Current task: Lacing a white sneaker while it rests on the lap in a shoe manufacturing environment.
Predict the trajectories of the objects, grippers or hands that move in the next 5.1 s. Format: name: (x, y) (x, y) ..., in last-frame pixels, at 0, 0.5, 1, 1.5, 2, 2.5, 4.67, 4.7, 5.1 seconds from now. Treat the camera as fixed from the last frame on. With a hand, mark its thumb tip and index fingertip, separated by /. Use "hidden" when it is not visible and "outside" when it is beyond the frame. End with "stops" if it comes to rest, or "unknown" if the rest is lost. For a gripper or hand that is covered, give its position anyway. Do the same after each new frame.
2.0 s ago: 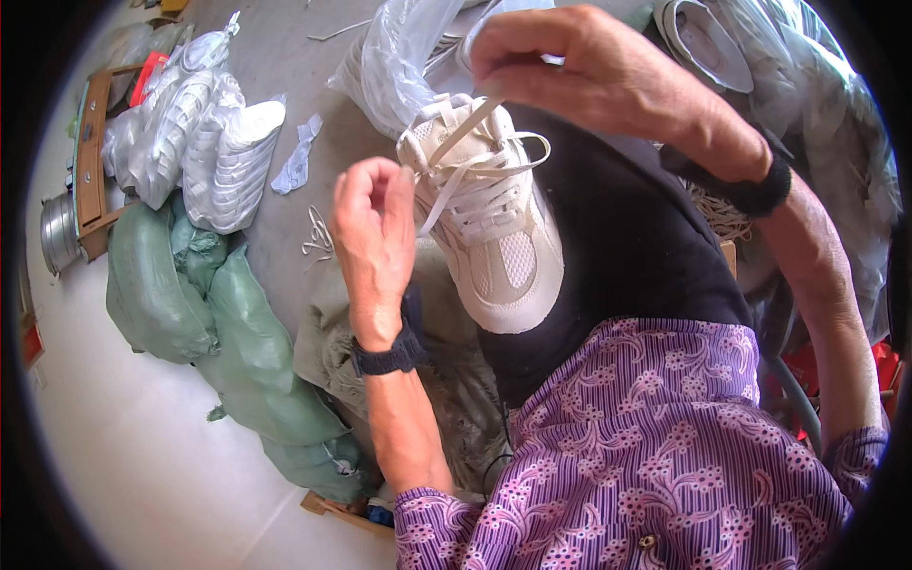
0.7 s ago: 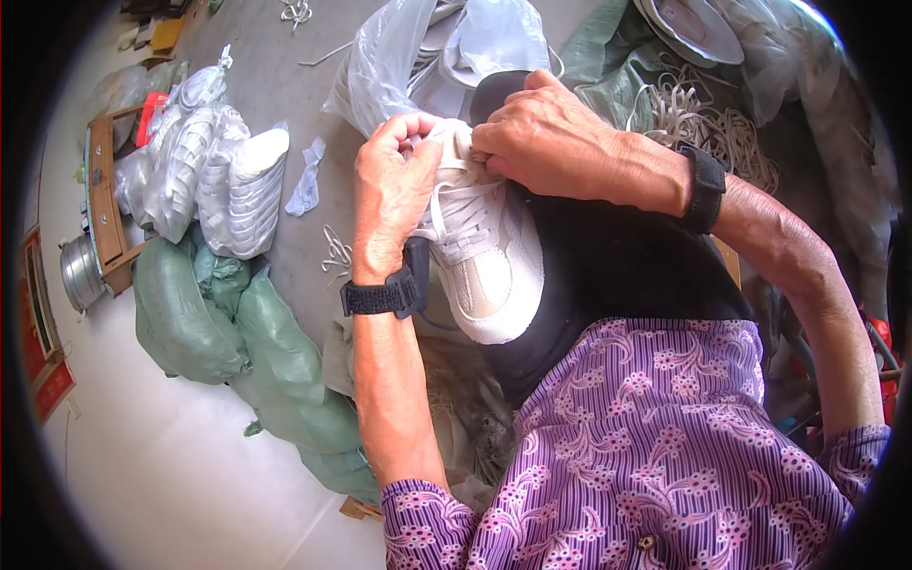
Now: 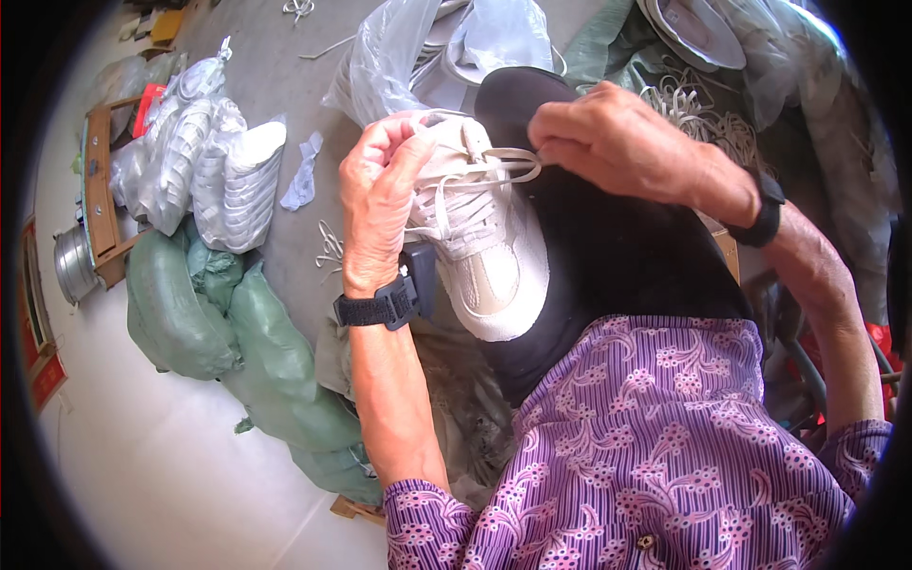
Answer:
left hand: (429, 135)/(427, 121) (395, 154)/(396, 140) (340, 191)/(346, 175) (342, 202)/(349, 192) (311, 226)/(323, 206) (286, 252)/(301, 232) (371, 190)/(376, 188) (372, 192)/(376, 190) (381, 196)/(382, 193)
right hand: (555, 146)/(558, 141) (611, 110)/(610, 106) (635, 76)/(620, 77) (617, 23)/(593, 38) (504, 116)/(499, 108) (502, 124)/(500, 120) (489, 128)/(476, 115) stops

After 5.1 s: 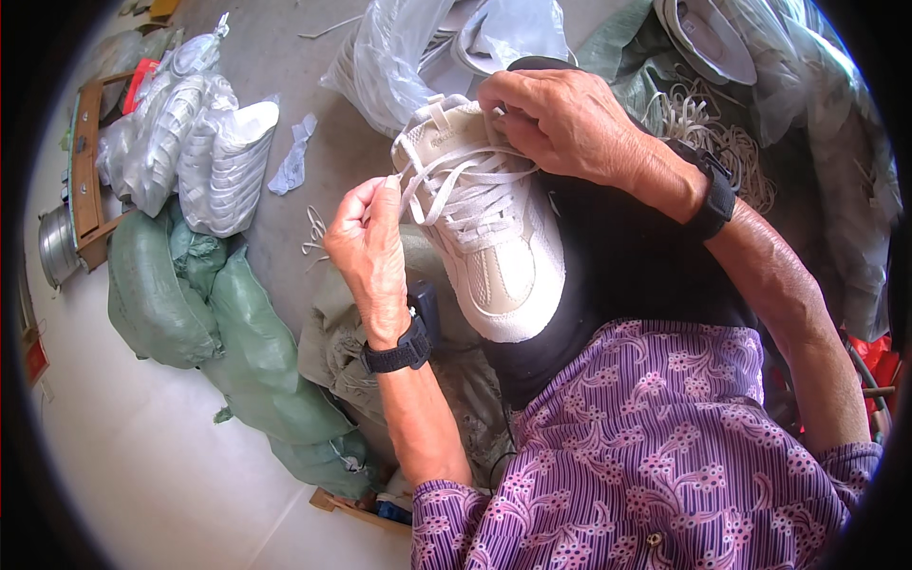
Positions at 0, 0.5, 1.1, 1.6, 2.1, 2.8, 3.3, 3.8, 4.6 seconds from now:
white and beige sneaker: (487, 221) (489, 223) (489, 223) (491, 221) (490, 222) (494, 225) (493, 223) (495, 221) (505, 226)
left hand: (388, 183)/(388, 179) (386, 183)/(386, 184) (384, 165)/(383, 168) (384, 161)/(385, 165) (391, 161)/(383, 169) (402, 163)/(410, 176) (390, 170)/(409, 180) (396, 169)/(414, 178) (408, 167)/(425, 174)

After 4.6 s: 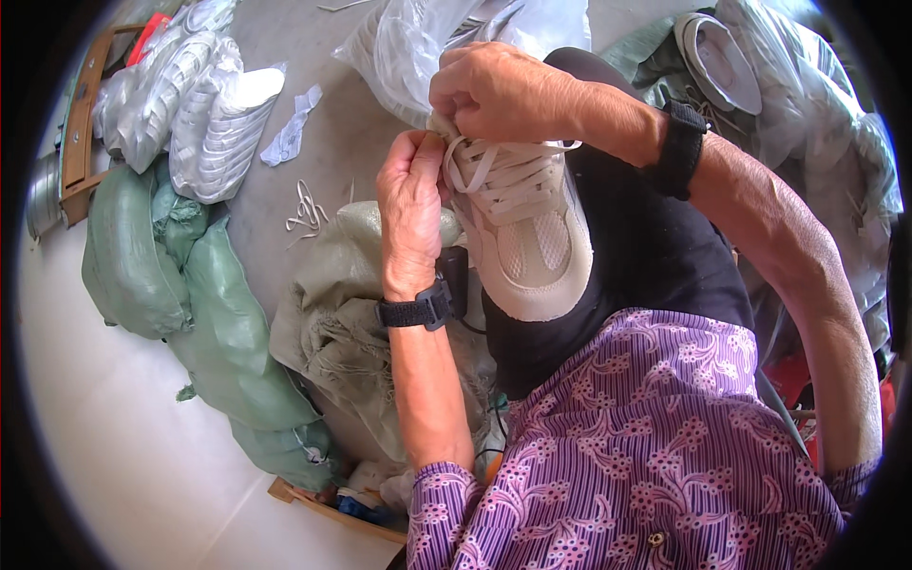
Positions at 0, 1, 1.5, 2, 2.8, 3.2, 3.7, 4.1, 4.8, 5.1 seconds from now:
flat white shoelace: (499, 165) (502, 150) (499, 142) (505, 141) (527, 149) stops
left hand: (433, 132)/(446, 143) (419, 116)/(421, 114) (411, 116)/(416, 116) (422, 93)/(413, 101) (525, 111)/(526, 111) (523, 100)/(521, 103) (526, 104)/(523, 105) (508, 103)/(501, 109) (488, 71)/(488, 77) (518, 106)/(507, 105)
right hand: (469, 112)/(457, 113) (573, 83)/(580, 77) (585, 100)/(587, 100) (567, 57)/(571, 51) (566, 107)/(562, 104) (561, 111)/(561, 111) (561, 107)/(559, 103) (560, 104)/(557, 96) (532, 106)/(519, 87) (533, 86)/(524, 78)

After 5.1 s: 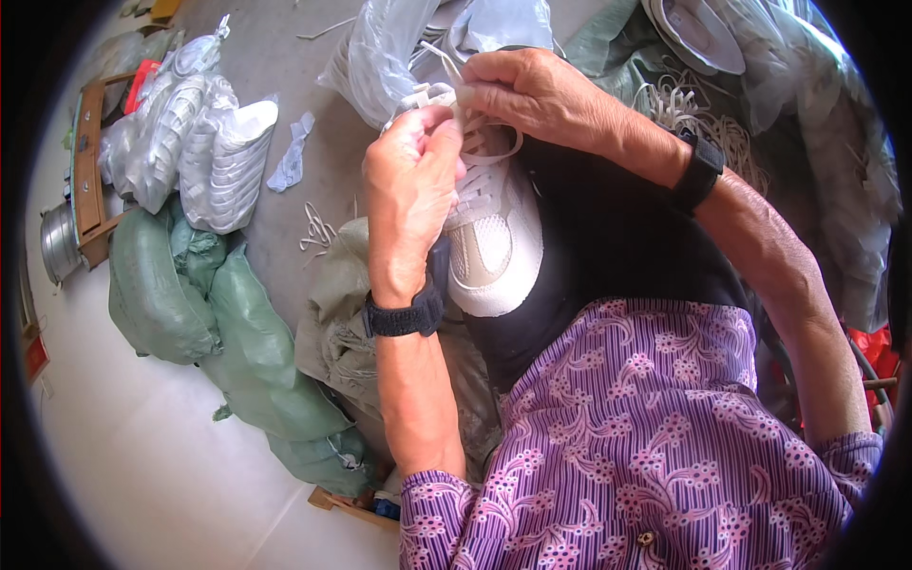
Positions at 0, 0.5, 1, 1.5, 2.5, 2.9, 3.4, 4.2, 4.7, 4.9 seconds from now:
flat white shoelace: (480, 160) (485, 157) (476, 159) (477, 159) (471, 152) (468, 155) (465, 159) (449, 158) stops
left hand: (458, 117)/(455, 116) (473, 126)/(467, 130) (461, 122)/(462, 129) (461, 127)/(465, 127) (423, 117)/(438, 117) (417, 115)/(428, 114) (436, 95)/(435, 105) (353, 136)/(360, 143) (381, 150)/(378, 142) (408, 142)/(406, 137)
right hand: (467, 96)/(464, 88) (478, 87)/(469, 81) (483, 123)/(475, 111) (495, 131)/(481, 119) (500, 104)/(480, 91) (497, 107)/(482, 97) (504, 113)/(483, 103) (494, 136)/(485, 118) (499, 138)/(489, 126) (499, 113)/(495, 107)

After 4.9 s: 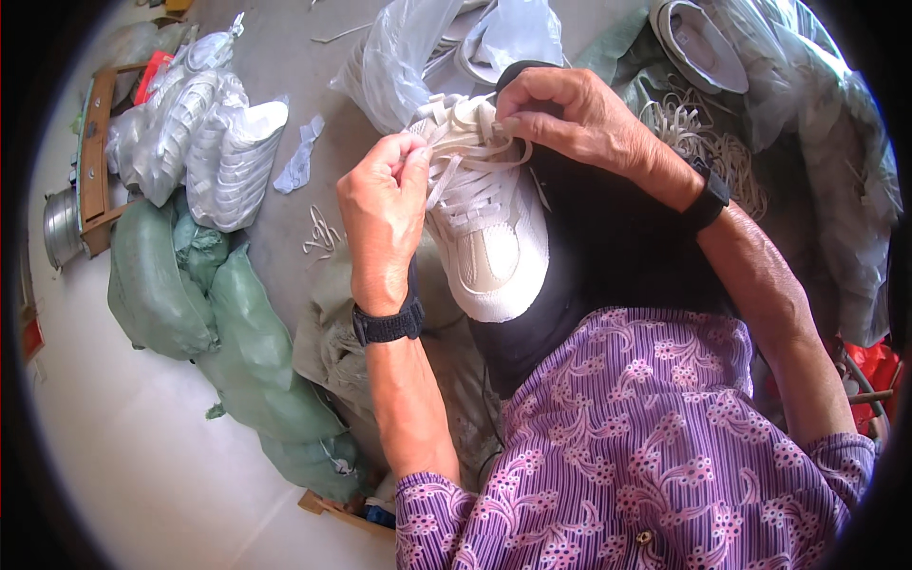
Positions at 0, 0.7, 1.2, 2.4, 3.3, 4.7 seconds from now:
white and beige sneaker: (483, 211) (481, 208) (482, 207) (487, 203) (494, 201) (388, 250)
flat white shoelace: (465, 168) (461, 163) (466, 169) (472, 165) (486, 146) (394, 218)
left hand: (423, 149)/(420, 143) (390, 157)/(390, 157) (377, 162)/(394, 158) (379, 162)/(396, 154) (434, 228)/(447, 235) (217, 305)/(207, 271)
right hand: (512, 124)/(509, 118) (496, 104)/(486, 98) (489, 92)/(479, 89) (515, 78)/(508, 79) (563, 175)/(558, 159) (499, 279)/(487, 261)

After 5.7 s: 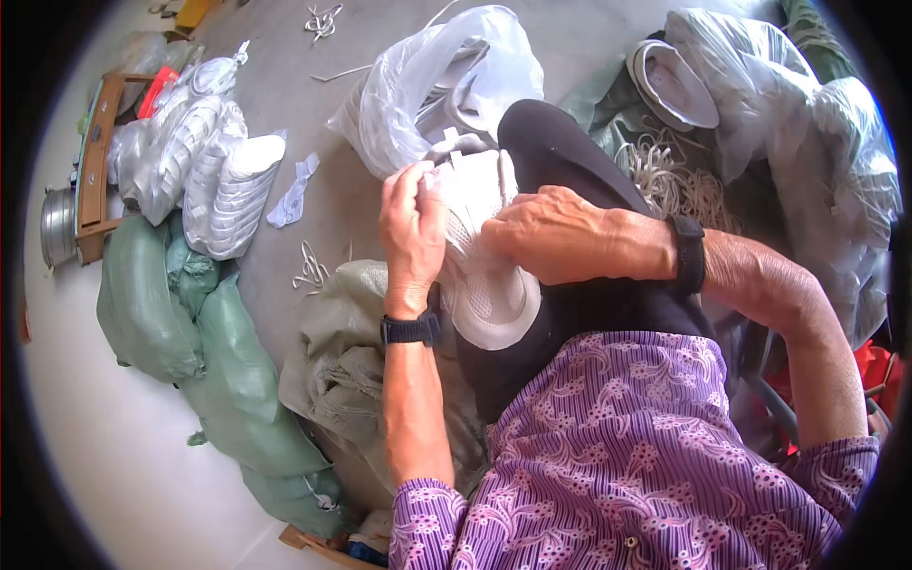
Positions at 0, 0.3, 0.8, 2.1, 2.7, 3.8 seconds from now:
white and beige sneaker: (482, 242) (469, 245) (434, 263) (463, 245) stops
flat white shoelace: hidden hidden hidden (550, 235) (535, 240) (531, 254)
left hand: (448, 183)/(431, 165) (421, 182)/(420, 169) (388, 192)/(390, 184) (258, 200)/(256, 208) (260, 301)/(264, 293) (450, 255)/(442, 248)
right hand: (522, 248)/(509, 242) (510, 251)/(505, 243) (662, 199)/(657, 199) (670, 278)/(678, 270) (780, 176)/(780, 173) (616, 181)/(615, 177)

